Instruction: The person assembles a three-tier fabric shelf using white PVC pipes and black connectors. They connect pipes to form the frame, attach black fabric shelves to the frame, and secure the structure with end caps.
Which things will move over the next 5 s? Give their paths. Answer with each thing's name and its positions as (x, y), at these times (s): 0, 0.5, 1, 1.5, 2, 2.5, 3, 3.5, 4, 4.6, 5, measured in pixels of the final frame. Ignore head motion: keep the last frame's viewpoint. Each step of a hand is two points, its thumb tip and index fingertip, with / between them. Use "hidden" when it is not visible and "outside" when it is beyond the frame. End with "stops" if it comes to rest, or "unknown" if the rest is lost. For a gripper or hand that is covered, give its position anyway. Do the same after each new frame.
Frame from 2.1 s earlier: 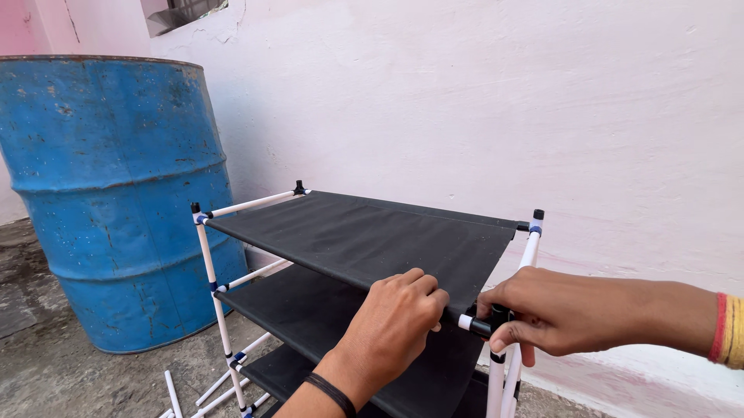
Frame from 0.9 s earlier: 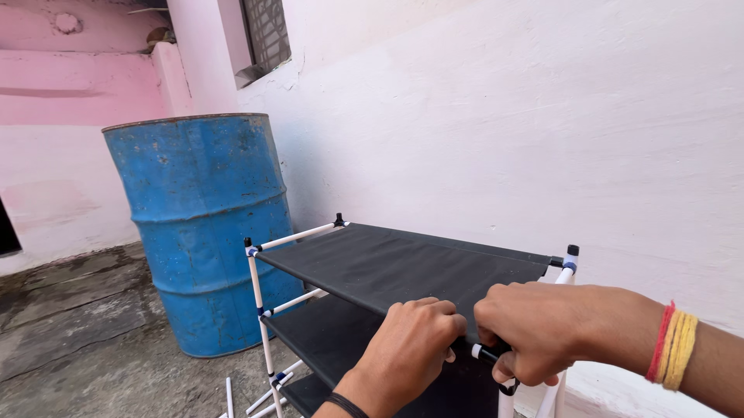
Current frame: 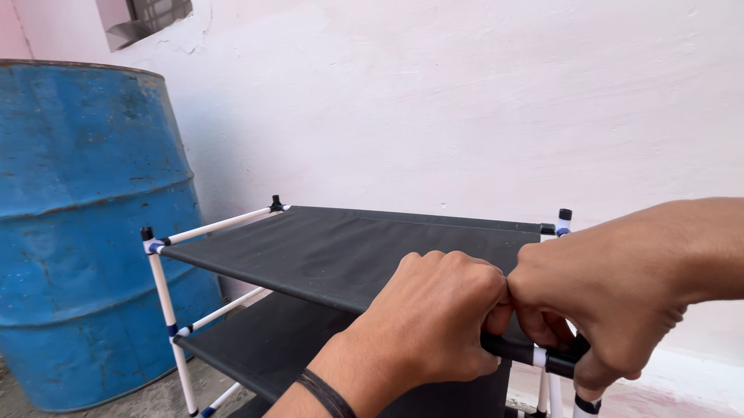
black fabric shelf rack with white pipe frame: (343, 296) (340, 294) (340, 293) (343, 299) (356, 325) (307, 368) (346, 352) (343, 345) stops
left hand: (481, 359)/(479, 339) (489, 382)/(483, 348) (503, 390)/(505, 351) (509, 385)/(505, 352) (504, 375)/(510, 335) (481, 383)/(492, 375) outside outside outside outside outside
right hand: (597, 397)/(594, 361) (588, 410)/(596, 388) (559, 405)/(573, 389) (564, 391)/(582, 380) (562, 383)/(583, 377) outside/(595, 333) outside outside outside outside outside

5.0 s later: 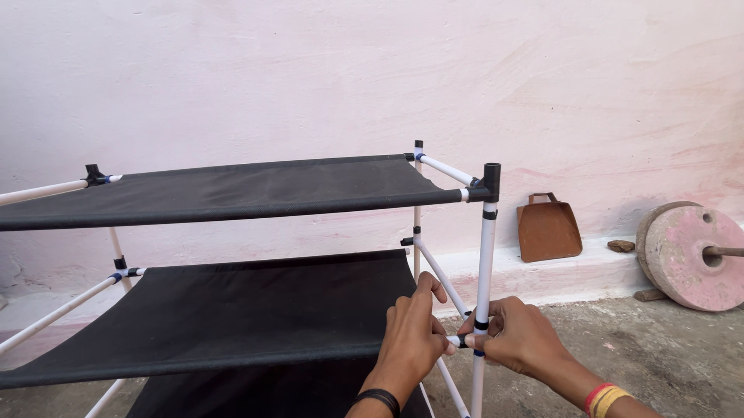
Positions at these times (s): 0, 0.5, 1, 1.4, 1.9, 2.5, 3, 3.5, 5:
black fabric shelf rack with white pipe frame: (250, 297) (261, 293) (236, 267) (225, 259) (174, 262) (218, 256) (258, 274) (302, 282) (296, 270)
left hand: (453, 343)/(443, 299) (467, 361)/(456, 275) (107, 232)/(113, 219) (0, 250)/outside outside outside (89, 335)/(72, 377) (180, 347)/(189, 363) (426, 273)/(417, 256)
right hand: (470, 342)/(471, 338) (469, 342)/(485, 316) (410, 138)/(412, 118) (269, 110)/(275, 68) outside/(2, 151) (195, 162)/(215, 145) (448, 160)/(485, 129) (511, 165)/(504, 207) (475, 242)/(486, 248)

